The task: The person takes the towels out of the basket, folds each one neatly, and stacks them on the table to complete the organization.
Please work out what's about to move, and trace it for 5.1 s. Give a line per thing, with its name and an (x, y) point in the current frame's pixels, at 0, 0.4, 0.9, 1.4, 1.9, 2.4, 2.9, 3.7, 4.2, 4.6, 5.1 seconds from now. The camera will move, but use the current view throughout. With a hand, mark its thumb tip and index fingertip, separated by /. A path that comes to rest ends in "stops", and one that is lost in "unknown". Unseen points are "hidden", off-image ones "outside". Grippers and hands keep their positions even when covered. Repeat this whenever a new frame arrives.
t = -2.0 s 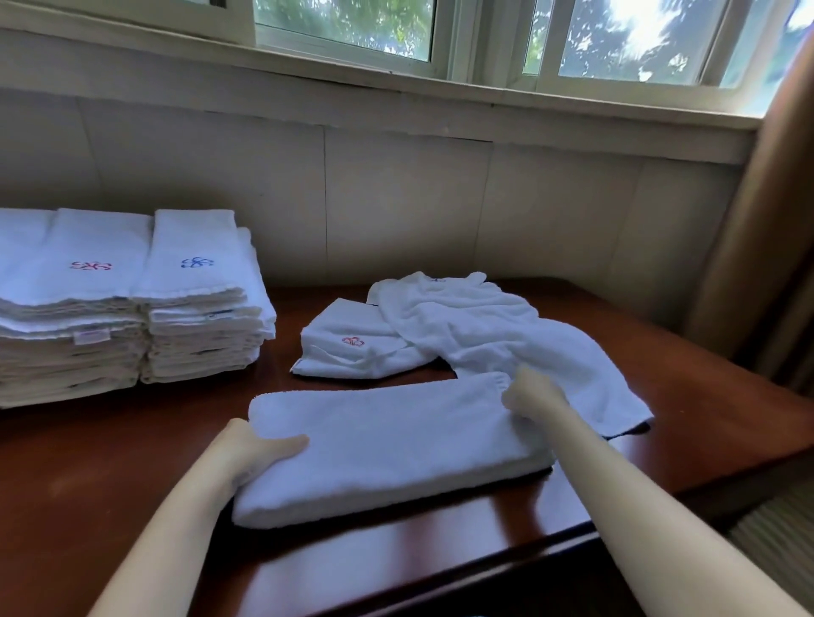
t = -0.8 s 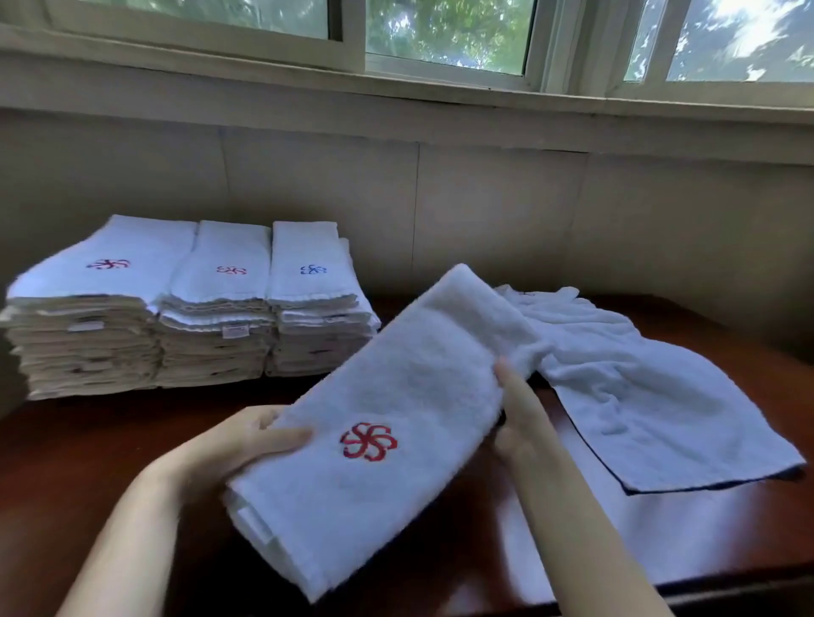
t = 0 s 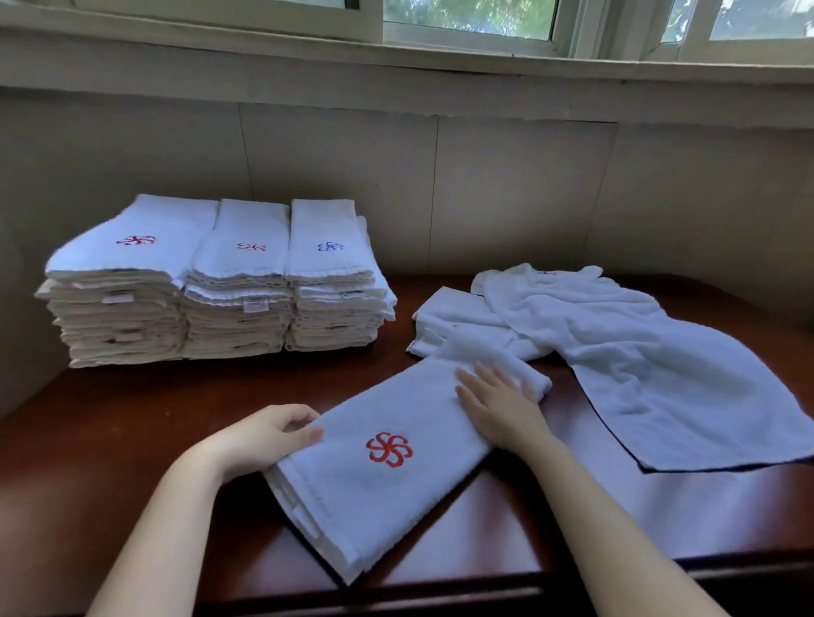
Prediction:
white towel with large red flower emblem: (407, 445) (412, 448) (405, 433) (190, 197) (191, 256) (208, 255) (190, 248) (158, 228) stops
white towel with purple flower emblem: (649, 363) (649, 363) (649, 363) (649, 363) (649, 363) (649, 363) (649, 363) (648, 347) (654, 367) (519, 408) (406, 414)
left hand: (324, 431)/(330, 439) (338, 454)/(346, 397) (313, 458)/(344, 415) (56, 181)/(57, 145) (95, 239)/(97, 214) (92, 237)/(92, 214) (82, 263)/(98, 234) (504, 373)/(517, 356) (578, 398)/(561, 390) (369, 426)/(394, 412) (383, 454)/(373, 427)
right hand: (460, 385)/(456, 367) (500, 378)/(544, 350) (469, 375)/(461, 336) (212, 101)/(194, 58) (180, 193)/(210, 206) (207, 214)/(213, 198) (147, 244)/(168, 239) (629, 382)/(622, 384) (605, 388)/(609, 404) (596, 413)/(577, 409) (460, 511)/(411, 519)

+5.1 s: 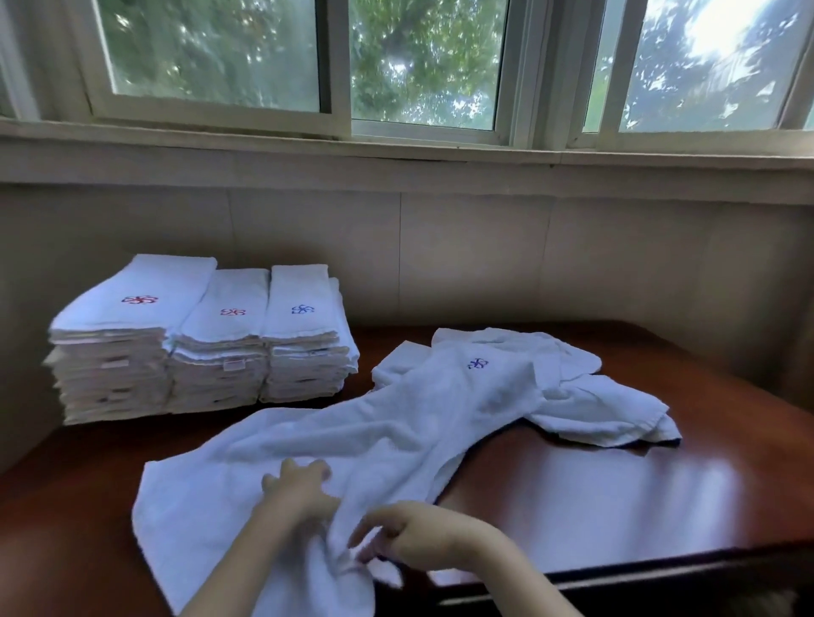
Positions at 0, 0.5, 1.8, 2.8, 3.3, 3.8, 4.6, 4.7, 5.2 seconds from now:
white towel with purple flower emblem: (350, 458) (291, 466) (287, 460) (317, 464) (303, 476) (288, 342) (306, 493) stops
left hand: (337, 495)/(331, 471) (194, 464)/(209, 450) (230, 512)/(273, 473) (201, 424)/(211, 423) (126, 409)/(134, 416) outside (213, 456)/(206, 435) (212, 454)/(205, 433) (196, 459)/(185, 446)
right hand: (392, 539)/(352, 548) (396, 488)/(386, 488) (401, 490)/(382, 461) (458, 387)/(460, 401) (467, 364)/(454, 372) (554, 202)/(551, 183) (382, 438)/(388, 419) (380, 437)/(386, 419) (391, 442)/(386, 441)

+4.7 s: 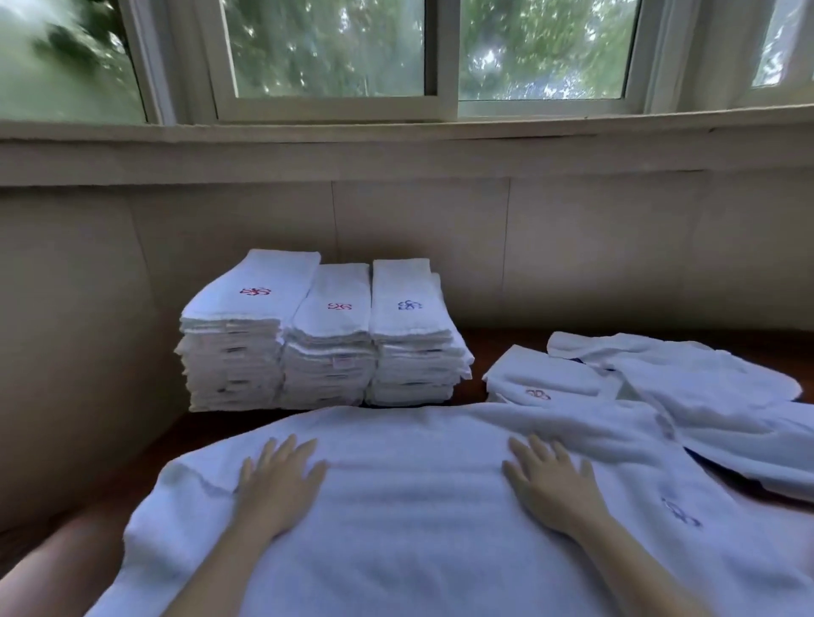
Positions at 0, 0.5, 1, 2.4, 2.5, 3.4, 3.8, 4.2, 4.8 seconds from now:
white towel with purple flower emblem: (413, 509) (422, 516) (414, 523) (385, 519) (388, 511) (401, 548) (437, 562) (460, 516) (468, 530)
left hand: (325, 457)/(316, 433) (310, 462)/(297, 445) (201, 474)/(210, 463) (216, 454)/(230, 439) (208, 430)/(221, 414) (142, 498)/(169, 470) (440, 477)/(446, 453) (564, 493)/(586, 461) (577, 532)/(642, 520)
right hand: (507, 459)/(509, 435) (523, 466)/(514, 464) (534, 468)/(519, 457) (522, 418)/(512, 408) (522, 407)/(514, 401) (564, 496)/(546, 476) (594, 484)/(598, 457) (699, 461)/(686, 451) (739, 496)/(733, 455)

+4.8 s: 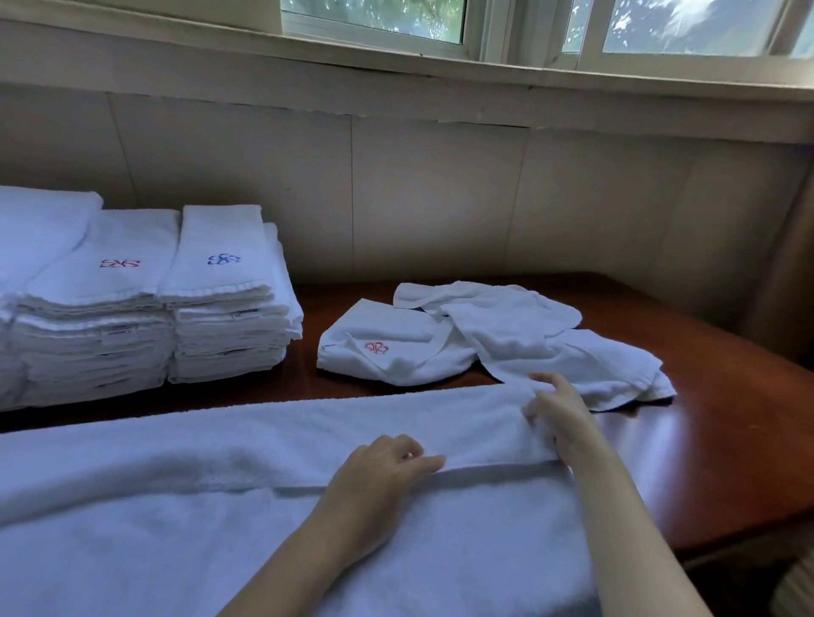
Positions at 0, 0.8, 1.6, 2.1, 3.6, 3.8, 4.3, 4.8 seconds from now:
white towel with purple flower emblem: (286, 502) (305, 513) (193, 551) (197, 554) (206, 557) (223, 530) (184, 469) (232, 461)
left hand: (392, 479)/(449, 453) (268, 462)/(329, 413) outside (103, 474)/(110, 433) outside outside outside outside/(22, 422)
right hand: (529, 413)/(528, 379) (482, 412)/(478, 393) (248, 552)/(219, 534) (224, 478)/(242, 496) outside outside (254, 400)/(250, 408) (264, 405)/(269, 396)

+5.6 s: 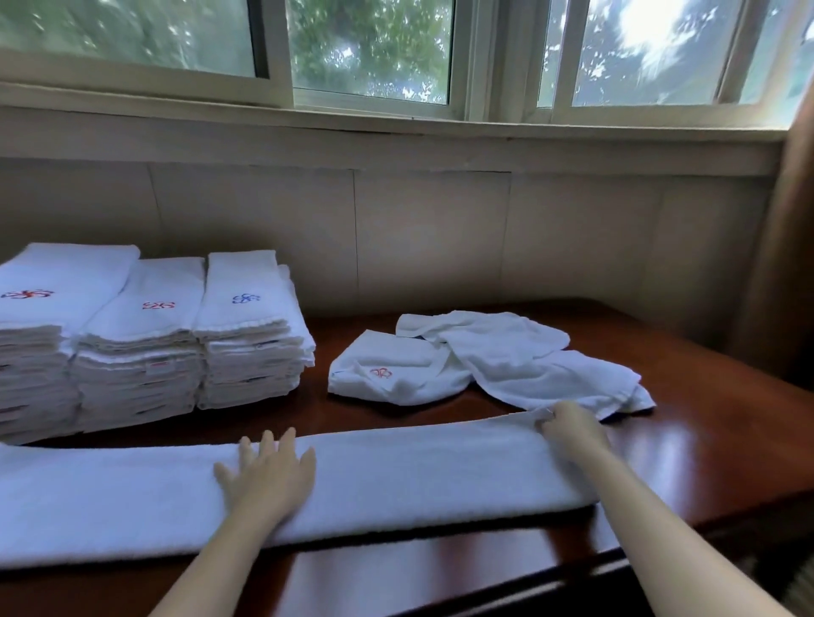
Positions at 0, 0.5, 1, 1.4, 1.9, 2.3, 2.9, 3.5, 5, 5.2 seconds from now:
white towel with purple flower emblem: (318, 486) (300, 485) (286, 490) (299, 482) (372, 451) (447, 474) (435, 465) (443, 448) (285, 496) (297, 498)
left hand: (305, 444)/(288, 423) (305, 435)/(278, 416) outside (169, 456)/(177, 407) (248, 416)/(263, 402) (358, 464)/(318, 427) (355, 465)/(324, 455) (337, 440)/(330, 446) (212, 507)/(211, 480) (174, 506)/(218, 453)
right hand: (542, 420)/(538, 420) (476, 406)/(482, 397) (259, 462)/(263, 449) (297, 376)/(272, 409) (428, 394)/(428, 398) (564, 445)/(570, 451) (552, 412)/(561, 426) (337, 486)/(359, 426) (376, 445)/(403, 415) (382, 437)/(413, 416)

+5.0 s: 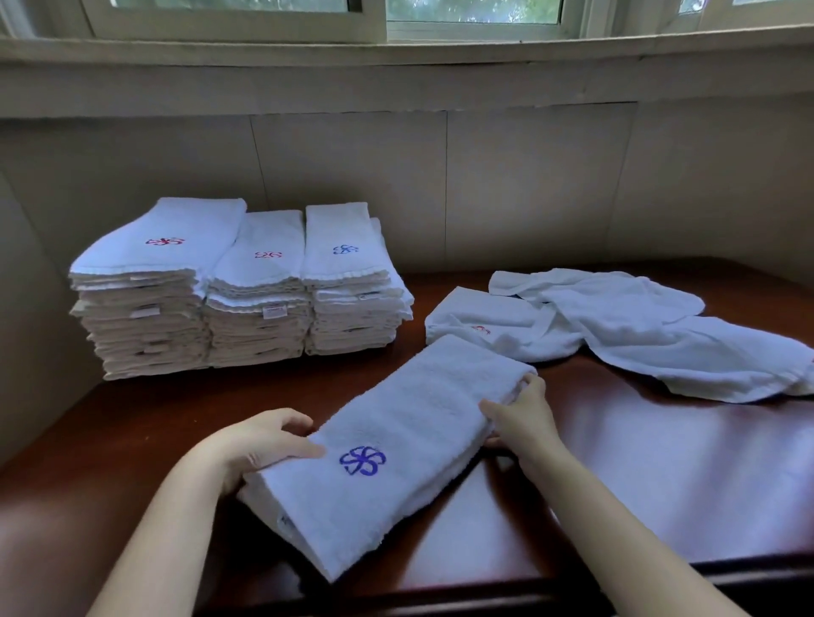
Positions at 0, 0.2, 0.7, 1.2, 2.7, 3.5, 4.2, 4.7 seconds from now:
white towel with purple flower emblem: (394, 445) (410, 450) (397, 473) (370, 470) (271, 235) (254, 225) (269, 230) (269, 230)
white towel with small orange-red emblem: (496, 326) (496, 326) (496, 326) (496, 326) (496, 326) (496, 326) (473, 372) (451, 409)
left hand: (330, 447)/(326, 422) (307, 444)/(337, 398) (324, 491)/(304, 501) (309, 482)/(310, 482) (230, 248)/(231, 232) (281, 311)/(288, 251) (485, 385)/(482, 379) (304, 402)/(321, 404)
right hand: (484, 405)/(510, 377) (490, 398)/(522, 378) (434, 410)/(495, 373) (418, 433)/(434, 397) (291, 247)/(301, 251) (350, 271)/(344, 268) (544, 394)/(551, 392) (670, 382)/(662, 320)

